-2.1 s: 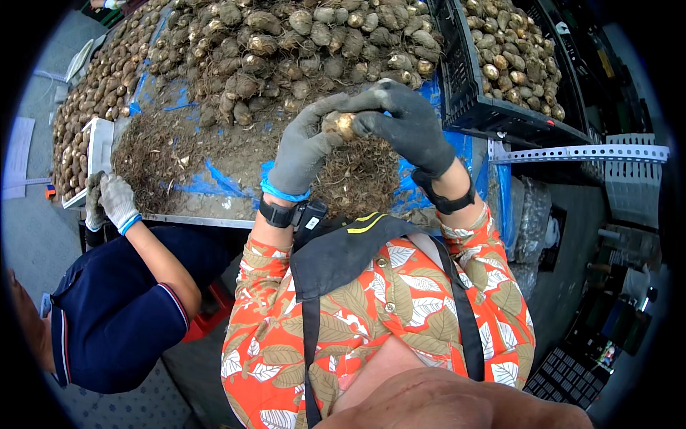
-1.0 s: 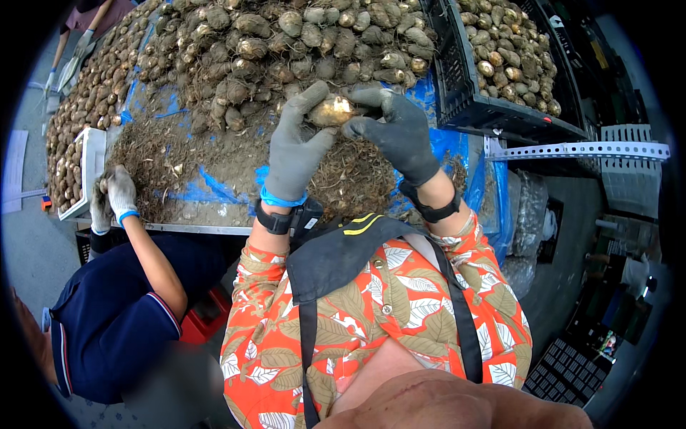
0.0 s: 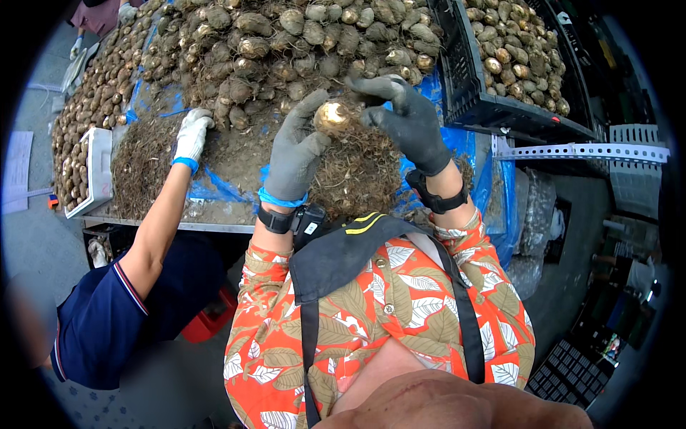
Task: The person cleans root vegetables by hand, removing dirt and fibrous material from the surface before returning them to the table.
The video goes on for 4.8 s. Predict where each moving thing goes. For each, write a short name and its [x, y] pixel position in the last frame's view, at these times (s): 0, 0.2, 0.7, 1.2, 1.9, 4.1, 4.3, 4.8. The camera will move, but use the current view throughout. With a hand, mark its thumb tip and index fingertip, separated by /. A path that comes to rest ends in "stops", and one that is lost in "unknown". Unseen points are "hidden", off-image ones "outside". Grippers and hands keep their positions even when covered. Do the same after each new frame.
left hand: [328, 138]/[323, 96] [332, 135]/[330, 99] [328, 127]/[337, 94] [333, 132]/[335, 111] [338, 139]/[335, 103] [328, 133]/[323, 106] [317, 134]/[326, 107] [313, 129]/[339, 117]
right hand: [369, 113]/[355, 93] [357, 122]/[345, 108] [353, 127]/[343, 88] [349, 133]/[341, 105] [344, 143]/[344, 105] [353, 127]/[346, 129] [389, 92]/[379, 74] [389, 101]/[382, 110]

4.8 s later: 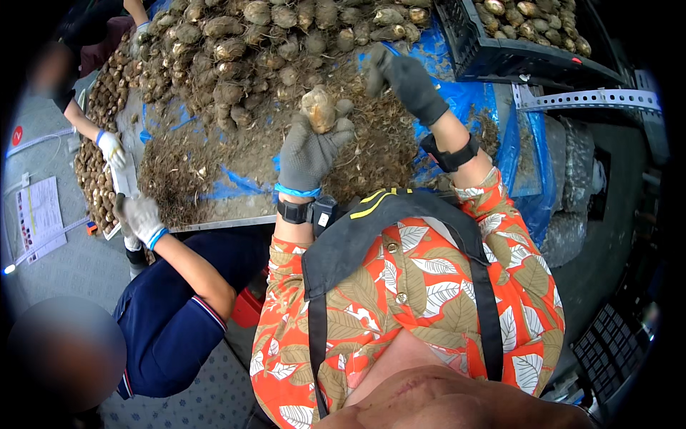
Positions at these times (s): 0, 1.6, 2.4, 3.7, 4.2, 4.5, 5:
hairy oblong taro root: [411, 33] [411, 33] [423, 57] [347, 129] [345, 117] [349, 118] [328, 114]
left hand: [297, 117]/[327, 97] [136, 155]/[130, 135] [345, 116]/[350, 102] [347, 130]/[348, 109] [336, 133]/[329, 104] [344, 129]/[327, 96] [321, 125]/[303, 99]
right hand: [374, 68]/[373, 78] [388, 122]/[389, 132] [424, 66]/[422, 48] [368, 123]/[360, 114] [380, 119]/[381, 121] [368, 125]/[357, 117] [352, 140]/[349, 136]

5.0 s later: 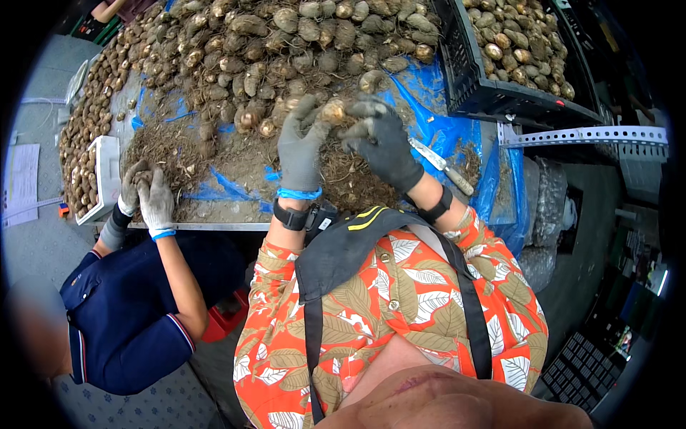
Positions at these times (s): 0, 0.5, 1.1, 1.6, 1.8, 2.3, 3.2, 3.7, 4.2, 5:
hairy oblong taro root: [334, 113] [338, 113] [321, 112] [322, 118] [322, 113] [327, 116] [337, 133] [332, 135] [327, 130] [325, 128]
left hand: [326, 122]/[312, 98] [332, 126]/[323, 100] [308, 124]/[321, 107] [299, 129]/[321, 114] [302, 125]/[321, 106] [322, 124]/[324, 104] [333, 141]/[333, 112] [334, 136]/[329, 110] [330, 138]/[322, 109] [329, 135]/[318, 112]
right hand: [351, 139]/[349, 135] [346, 142]/[342, 139] [354, 132]/[354, 120] [353, 133]/[352, 128] [360, 120]/[357, 112] [345, 178]/[340, 172] [347, 152]/[356, 144] [348, 140]/[344, 125] [361, 136]/[356, 125] [373, 107]/[367, 102]

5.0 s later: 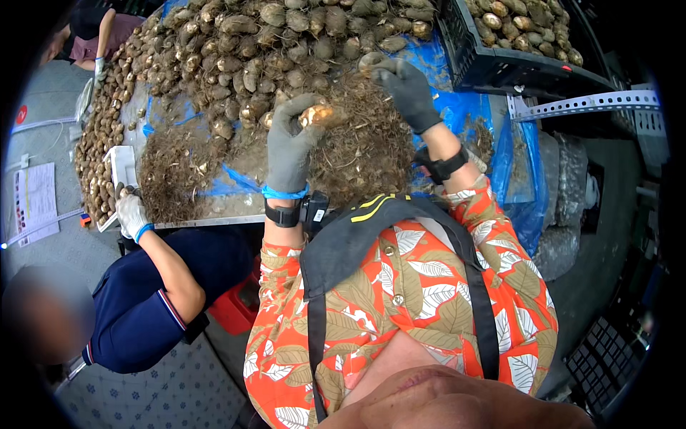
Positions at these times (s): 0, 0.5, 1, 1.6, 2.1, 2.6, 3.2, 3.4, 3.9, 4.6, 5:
hairy oblong taro root: [317, 117] [322, 104] [328, 111] [337, 113] [335, 124] [335, 128] hidden hidden hidden hidden hidden
curved elongated taro root: [370, 61] [370, 61] [370, 61] [370, 61] [370, 61] [370, 61] [370, 61] [366, 63] [361, 101] [337, 94] [339, 99]
left hand: [324, 124]/[311, 101] [311, 125]/[314, 91] [317, 119]/[326, 98] [338, 119]/[331, 96] [329, 131]/[316, 86] [331, 131]/[324, 94] [118, 149]/[124, 126] [222, 100]/[231, 88] [356, 118]/[349, 81] [341, 112]/[326, 83] [331, 111]/[339, 92]
right hand: [369, 90]/[363, 86] [368, 84]/[356, 89] [361, 97]/[354, 88] [355, 83]/[353, 83] [345, 100]/[340, 99] [341, 107]/[341, 100] [383, 97]/[383, 87] [362, 74]/[373, 56] [372, 104]/[365, 88] [340, 116]/[343, 113] [344, 103]/[334, 84]

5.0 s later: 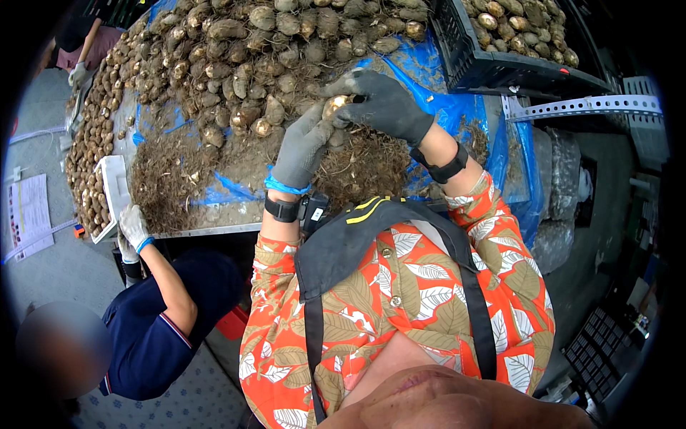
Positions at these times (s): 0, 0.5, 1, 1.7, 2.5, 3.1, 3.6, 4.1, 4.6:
curved elongated taro root: [337, 108] [332, 104] [327, 102] [328, 104] [332, 109] [334, 103] [336, 108] [336, 121] [331, 124]
left hand: [328, 119]/[336, 98] [342, 123]/[324, 87] [331, 126]/[324, 86] [316, 114]/[324, 87] [320, 117]/[323, 98] [316, 110]/[323, 88] [324, 118]/[321, 104] [318, 123]/[323, 113] [306, 118]/[316, 110]
right hand: [341, 110]/[330, 90] [341, 116]/[349, 106] [370, 70]/[359, 59] [339, 100]/[332, 87] [343, 103]/[337, 91] [347, 101]/[335, 71] [335, 121]/[327, 92] [338, 136]/[330, 108] [337, 136]/[320, 106]

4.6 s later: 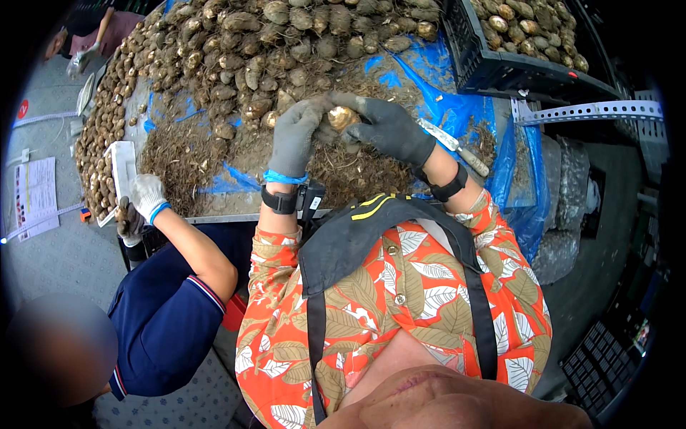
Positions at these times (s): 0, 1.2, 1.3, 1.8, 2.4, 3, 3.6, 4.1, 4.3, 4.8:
curved elongated taro root: [343, 119] [322, 117] [323, 119] hidden hidden hidden hidden hidden hidden hidden
oval taro root with pale tip: [398, 44] [398, 44] [398, 44] [398, 44] [400, 62] [364, 106] [349, 100] [336, 96] [337, 98] [315, 86]
left hand: [318, 112]/[329, 106] [297, 123]/[307, 92] [308, 126]/[312, 96] [113, 148]/[117, 121] [358, 103]/[362, 91] [369, 114]/[375, 98] [373, 138]/[380, 111] [341, 111]/[324, 78] [350, 112]/[336, 81] [320, 99]/[314, 71]
right hand: [349, 132]/[333, 101] [365, 110]/[359, 111] [346, 136]/[351, 132] [397, 91]/[396, 83] [405, 72]/[405, 56] [385, 88]/[382, 87] [359, 115]/[347, 119] [359, 102]/[346, 80] [354, 92]/[347, 75] [379, 129]/[369, 116]

